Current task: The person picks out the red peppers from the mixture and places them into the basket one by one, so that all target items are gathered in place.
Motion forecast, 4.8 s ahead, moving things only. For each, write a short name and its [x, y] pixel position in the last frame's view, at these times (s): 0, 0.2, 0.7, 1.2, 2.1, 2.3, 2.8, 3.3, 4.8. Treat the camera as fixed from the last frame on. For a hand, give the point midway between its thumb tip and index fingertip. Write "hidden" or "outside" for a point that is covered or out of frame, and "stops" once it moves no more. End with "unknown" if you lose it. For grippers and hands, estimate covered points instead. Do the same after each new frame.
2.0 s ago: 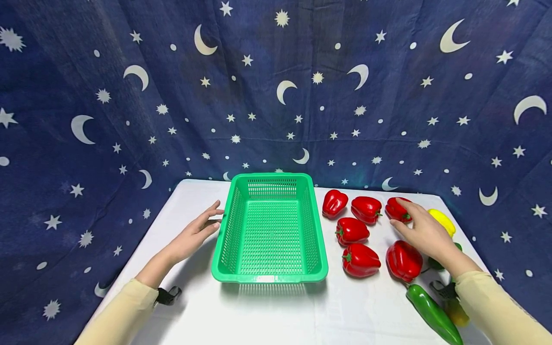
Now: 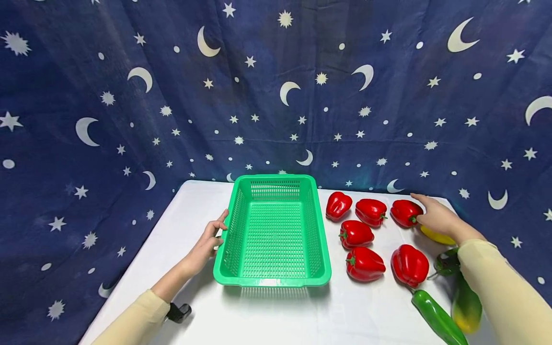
red bell pepper: [405, 213] [405, 213] [404, 212] [400, 215] [399, 216] [399, 215] [398, 216] [399, 217] [332, 185]
right hand: [419, 208] [417, 208] [410, 213] [409, 213] [405, 214] [405, 214] [406, 215] [407, 213] [335, 181]

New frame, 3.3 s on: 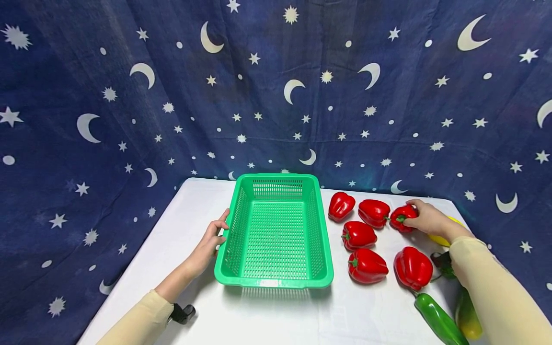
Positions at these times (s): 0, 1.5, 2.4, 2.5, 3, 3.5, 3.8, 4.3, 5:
red bell pepper: [404, 218] [336, 185] [288, 183] [283, 182] [265, 188] [261, 199] [259, 203] stops
right hand: [411, 215] [338, 181] [288, 178] [283, 177] [266, 183] [260, 195] [259, 199] stops

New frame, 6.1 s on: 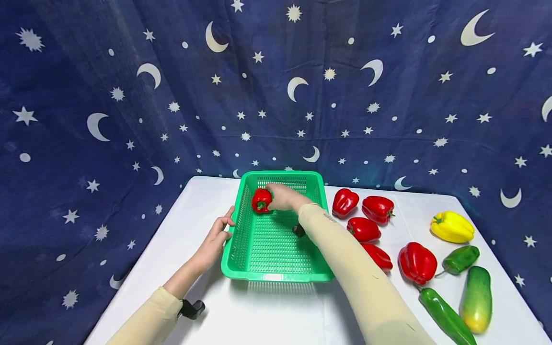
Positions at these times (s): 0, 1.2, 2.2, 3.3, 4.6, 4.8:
right hand: [268, 197] [316, 182] [364, 195] [389, 205] [384, 206] [383, 204]

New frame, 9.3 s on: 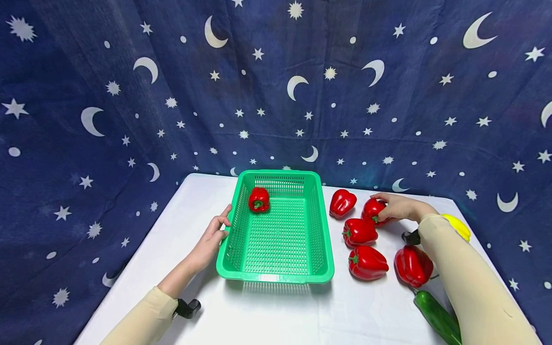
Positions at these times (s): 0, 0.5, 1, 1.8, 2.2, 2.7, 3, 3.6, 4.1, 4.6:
red bell pepper: [374, 212] [375, 212] [376, 212] [351, 177] [318, 175] [292, 179] [286, 183] [282, 195] [281, 202] [282, 205]
right hand: [377, 211] [378, 210] [379, 209] [354, 175] [320, 172] [293, 175] [287, 179] [282, 191] [281, 199] [281, 200]

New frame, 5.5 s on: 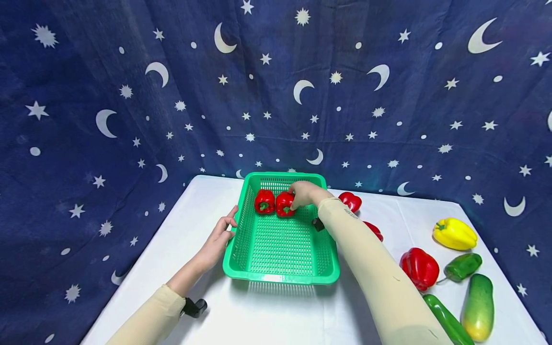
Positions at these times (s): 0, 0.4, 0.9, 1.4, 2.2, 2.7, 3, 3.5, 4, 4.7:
right hand: [292, 201] [292, 201] [305, 190] [333, 187] [366, 208] [369, 225] [368, 229] [367, 234] [372, 226] [376, 222]

